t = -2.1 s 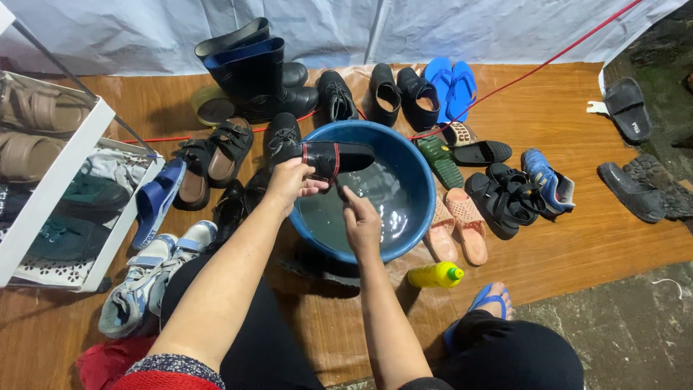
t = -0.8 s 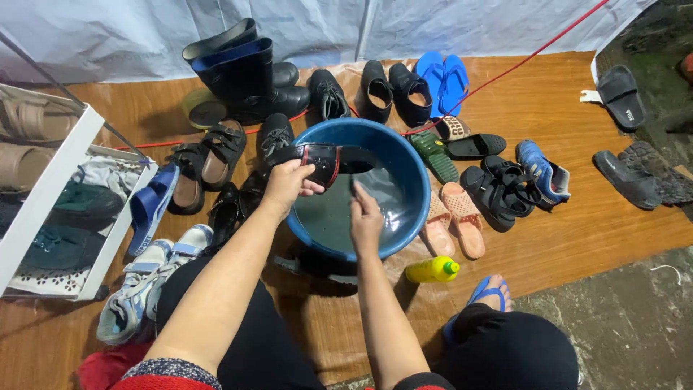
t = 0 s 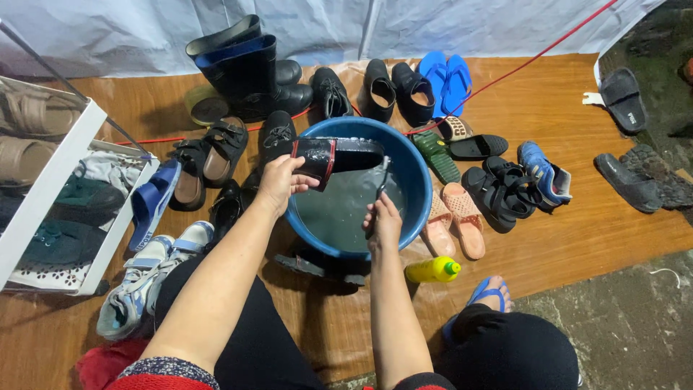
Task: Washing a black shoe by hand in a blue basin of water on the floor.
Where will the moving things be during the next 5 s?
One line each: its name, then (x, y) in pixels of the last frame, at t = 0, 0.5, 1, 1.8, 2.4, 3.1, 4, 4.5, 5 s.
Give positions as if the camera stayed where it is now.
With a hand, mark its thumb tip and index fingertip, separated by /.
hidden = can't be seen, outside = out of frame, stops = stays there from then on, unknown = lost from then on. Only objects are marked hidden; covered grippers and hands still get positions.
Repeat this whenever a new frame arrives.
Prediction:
black slide sandal with red trim: (328, 158) (327, 159) (325, 156) (317, 156) (313, 170) (311, 175) (303, 163) (309, 160) (298, 161)
dark toothbrush: (382, 183) (371, 187) (363, 187) (336, 184) (342, 192) (385, 194) (327, 201) (355, 192) (327, 194)
left hand: (302, 160)/(304, 158) (300, 162)/(300, 160) (299, 161)/(298, 161) (301, 167)/(296, 162) (298, 163)/(296, 162) (294, 164)/(291, 167) (293, 155)/(290, 162) (290, 151)/(288, 158) (287, 152)/(286, 161)
right hand: (376, 202)/(381, 194) (368, 192)/(360, 193) (359, 195)/(356, 189) (343, 204)/(343, 189) (345, 210)/(345, 193) (386, 211)/(390, 197) (339, 217)/(337, 205) (361, 214)/(361, 204) (332, 211)/(332, 200)

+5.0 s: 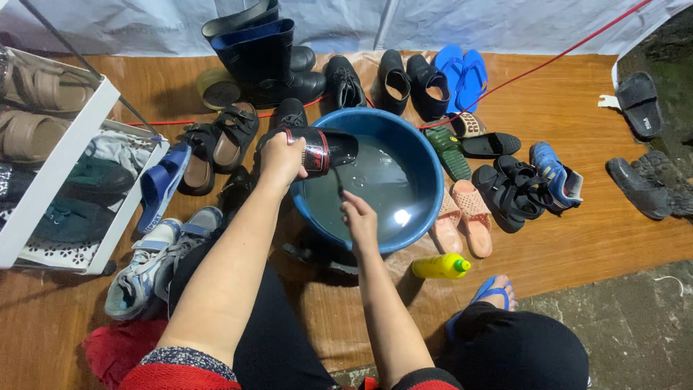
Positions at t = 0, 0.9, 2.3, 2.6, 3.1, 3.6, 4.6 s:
black slide sandal with red trim: (314, 149) (322, 163) (322, 162) (324, 167) (315, 167) (312, 166) (332, 173)
dark toothbrush: (339, 185) (363, 189) (333, 194) (361, 191) (381, 200) (350, 196) (355, 196)
left hand: (304, 140)/(301, 149) (310, 149)/(307, 157) (313, 149)/(309, 158) (315, 153)/(310, 160) (314, 162)/(305, 162) (306, 156)/(298, 161) (321, 158)/(319, 166)
right hand: (343, 202)/(344, 191) (367, 208)/(370, 198) (332, 211)/(334, 198) (358, 210)/(360, 200) (388, 207)/(390, 210) (359, 214)/(353, 197) (364, 213)/(357, 194)

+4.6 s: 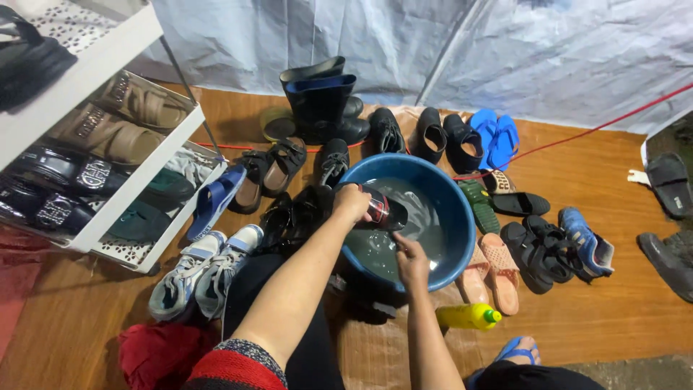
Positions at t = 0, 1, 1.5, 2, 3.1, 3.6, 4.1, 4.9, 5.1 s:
dark toothbrush: (392, 235) (408, 245) (400, 234) (403, 240) (402, 238) (384, 238) (389, 239) (404, 247) (397, 257)
right hand: (399, 252)/(394, 233) (413, 269)/(412, 248) (404, 258)/(405, 235) (408, 253)/(407, 238) (406, 258)/(406, 239) (388, 255)/(387, 236) (394, 259)/(393, 241) (412, 251)/(417, 257) (403, 258)/(400, 261)

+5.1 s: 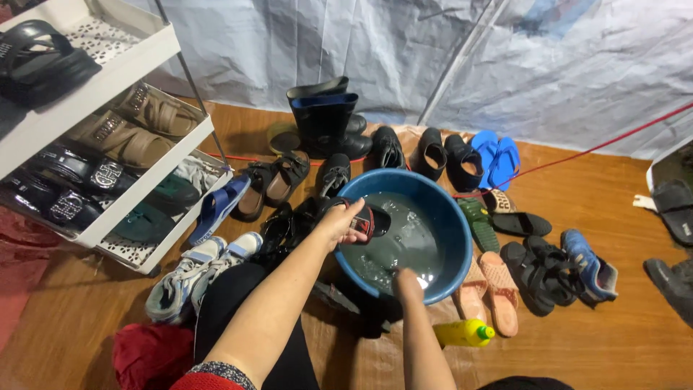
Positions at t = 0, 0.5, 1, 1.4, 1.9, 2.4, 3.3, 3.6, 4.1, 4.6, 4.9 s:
black slide sandal with red trim: (363, 220) (370, 213) (375, 213) (376, 213) (370, 214) (379, 217) (377, 210) stops
dark toothbrush: (392, 272) (392, 237) (415, 233) (420, 233) (407, 238) (406, 240) (408, 237) (388, 233) (395, 231) (411, 236) (409, 239)
left hand: (364, 199)/(354, 209) (371, 191)/(368, 211) (378, 223)/(376, 227) (379, 222)/(376, 218) (376, 223)/(372, 216) (380, 226)/(376, 235) (378, 220)/(377, 217) (376, 221)/(377, 222) (378, 221)/(378, 220) (371, 220)/(372, 218) (371, 219)/(373, 218)
right hand: (398, 273)/(396, 276) (397, 251)/(396, 234) (423, 255)/(423, 241) (424, 257)/(426, 246) (410, 256)/(411, 242) (408, 254)/(411, 240) (407, 253)/(412, 239) (388, 248)/(391, 233) (395, 249)/(399, 234) (409, 256)/(415, 244) (407, 255)/(413, 243)

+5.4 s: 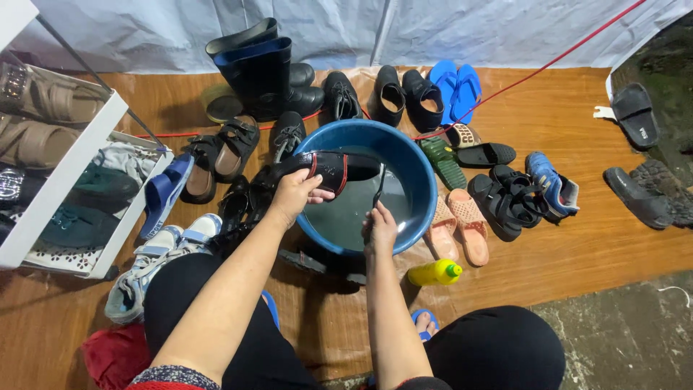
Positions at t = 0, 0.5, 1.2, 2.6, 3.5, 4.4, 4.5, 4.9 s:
black slide sandal with red trim: (327, 169) (331, 165) (336, 154) (324, 167) (317, 157) (309, 157) (310, 158) (330, 176)
dark toothbrush: (379, 188) (361, 195) (365, 192) (372, 161) (352, 173) (373, 174) (369, 172) (386, 179)
left hand: (319, 178)/(323, 174) (316, 172)/(320, 168) (310, 169)/(310, 170) (338, 201)/(337, 208) (323, 193)/(322, 195) (322, 193)/(318, 193) (328, 196)/(322, 196) (352, 214)/(335, 208)
right hand: (373, 210)/(377, 201) (359, 209)/(360, 203) (366, 196)/(360, 198) (355, 193)/(379, 173) (357, 206)/(358, 182) (369, 201)/(375, 188) (365, 194)/(366, 187) (365, 193)/(364, 201)

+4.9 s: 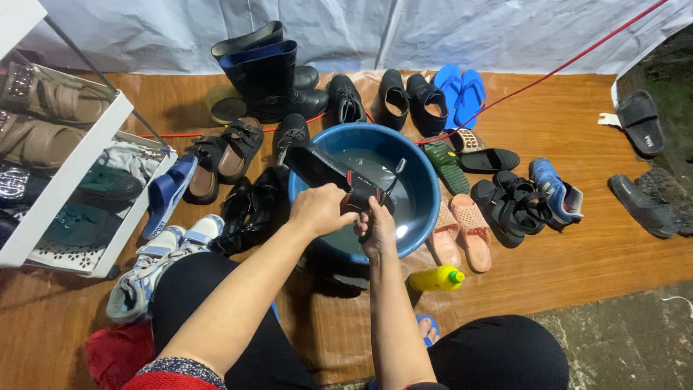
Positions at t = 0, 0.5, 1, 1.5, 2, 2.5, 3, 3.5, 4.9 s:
black slide sandal with red trim: (336, 179) (326, 183) (300, 169) (297, 171) (300, 173) (297, 171) (298, 173) (295, 172) (301, 175)
dark toothbrush: (392, 182) (379, 175) (359, 190) (345, 192) (359, 185) (362, 189) (342, 197) (374, 187) (358, 189)
left hand: (358, 217)/(341, 210) (358, 210)/(352, 210) (334, 188)/(328, 199) (333, 182)/(333, 188) (337, 182)/(334, 193) (333, 185)/(330, 191) (332, 195)/(334, 187) (327, 193)/(325, 187) (337, 192)/(332, 185)
right hand: (371, 196)/(369, 204) (370, 197)/(365, 212) (365, 207)/(362, 194) (348, 210)/(348, 195) (362, 208)/(362, 193) (365, 210)/(365, 196) (345, 210)/(344, 196) (377, 207)/(378, 195) (364, 217)/(362, 194)

